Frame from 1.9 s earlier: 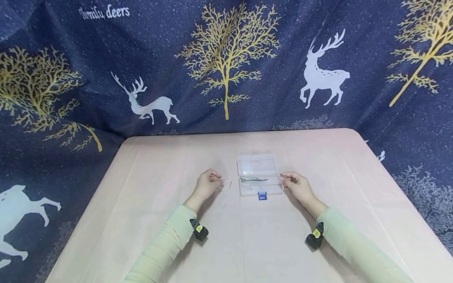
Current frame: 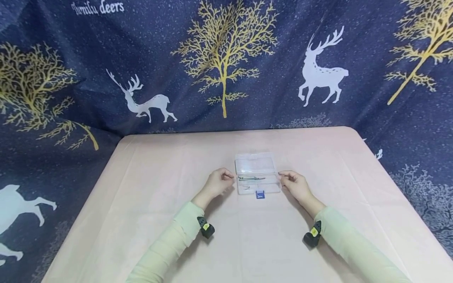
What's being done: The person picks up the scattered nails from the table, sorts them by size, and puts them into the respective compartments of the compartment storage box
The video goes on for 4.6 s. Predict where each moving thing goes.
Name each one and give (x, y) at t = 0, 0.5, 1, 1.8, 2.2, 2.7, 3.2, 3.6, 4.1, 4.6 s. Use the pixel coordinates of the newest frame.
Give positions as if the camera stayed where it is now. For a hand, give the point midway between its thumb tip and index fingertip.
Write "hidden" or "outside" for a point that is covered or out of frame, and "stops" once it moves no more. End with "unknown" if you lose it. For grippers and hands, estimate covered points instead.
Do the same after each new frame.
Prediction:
small silver nail: (228, 183) (228, 183) (228, 183) hidden hidden hidden hidden (230, 181) (236, 179) (242, 181)

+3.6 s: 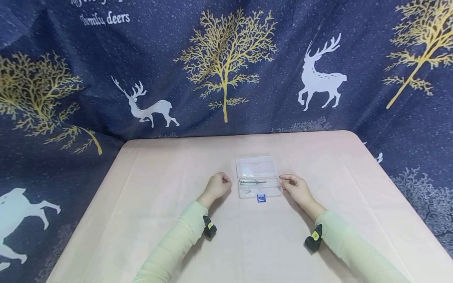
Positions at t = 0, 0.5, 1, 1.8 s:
small silver nail: (231, 184) (237, 182) (243, 184) (248, 190)
left hand: (229, 184) (233, 182) (241, 184) (238, 182)

